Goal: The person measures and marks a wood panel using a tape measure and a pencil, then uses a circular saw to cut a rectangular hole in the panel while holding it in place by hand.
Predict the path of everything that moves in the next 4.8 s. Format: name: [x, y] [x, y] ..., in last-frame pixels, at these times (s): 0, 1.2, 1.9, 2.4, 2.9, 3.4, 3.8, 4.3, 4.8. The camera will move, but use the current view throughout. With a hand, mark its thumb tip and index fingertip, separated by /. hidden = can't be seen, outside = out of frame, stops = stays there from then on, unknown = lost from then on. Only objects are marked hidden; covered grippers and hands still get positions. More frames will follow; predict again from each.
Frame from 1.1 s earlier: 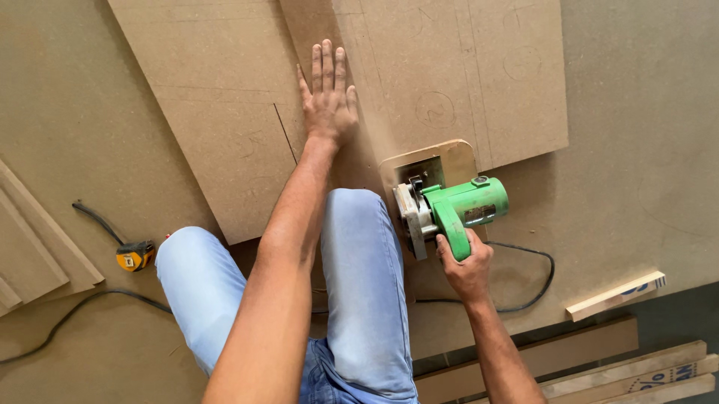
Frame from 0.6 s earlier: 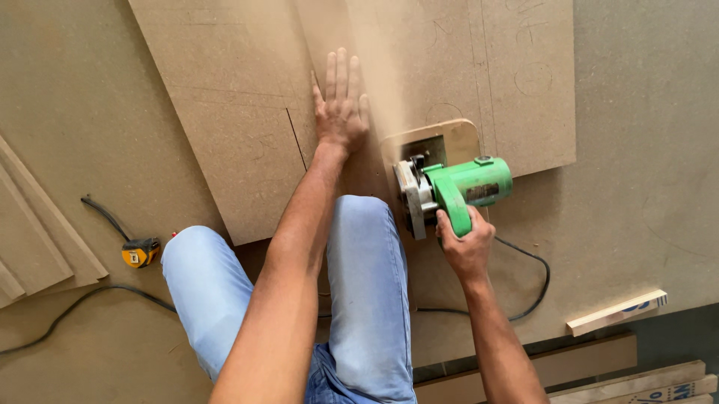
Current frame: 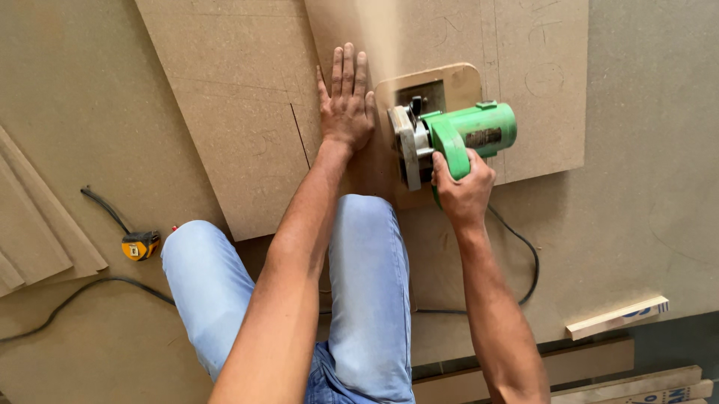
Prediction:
green circular saw: [445, 130] [450, 170] [442, 94] [436, 45] [442, 84] [441, 65] [437, 26] [441, 47] [442, 80]
right hand: [435, 152]/[443, 159] [441, 196]/[447, 199] [430, 109]/[438, 118] [425, 54]/[431, 64] [434, 107]/[437, 109] [431, 85]/[437, 90] [427, 40]/[431, 47] [431, 71]/[434, 75] [433, 105]/[438, 109]

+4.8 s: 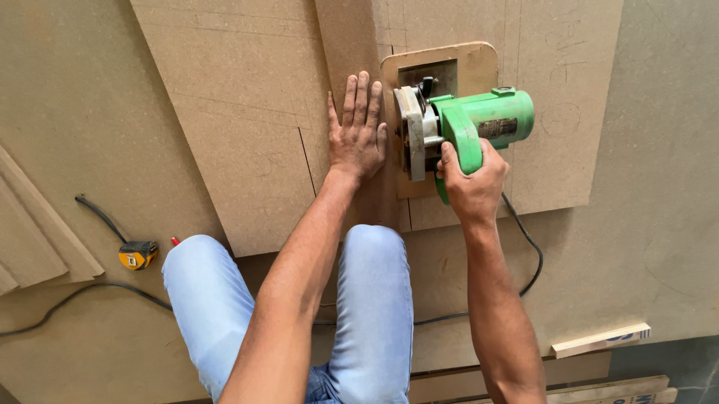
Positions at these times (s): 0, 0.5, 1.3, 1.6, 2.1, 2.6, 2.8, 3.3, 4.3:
green circular saw: [454, 119] [455, 80] [456, 59] [454, 70] [455, 63] [453, 58] [454, 58] [455, 117] [460, 242]
right hand: [444, 143]/[448, 146] [443, 98]/[448, 100] [443, 76]/[448, 83] [442, 88]/[446, 93] [442, 79]/[445, 83] [442, 74]/[445, 78] [442, 72]/[445, 76] [445, 144]/[449, 143] [453, 280]/[461, 279]

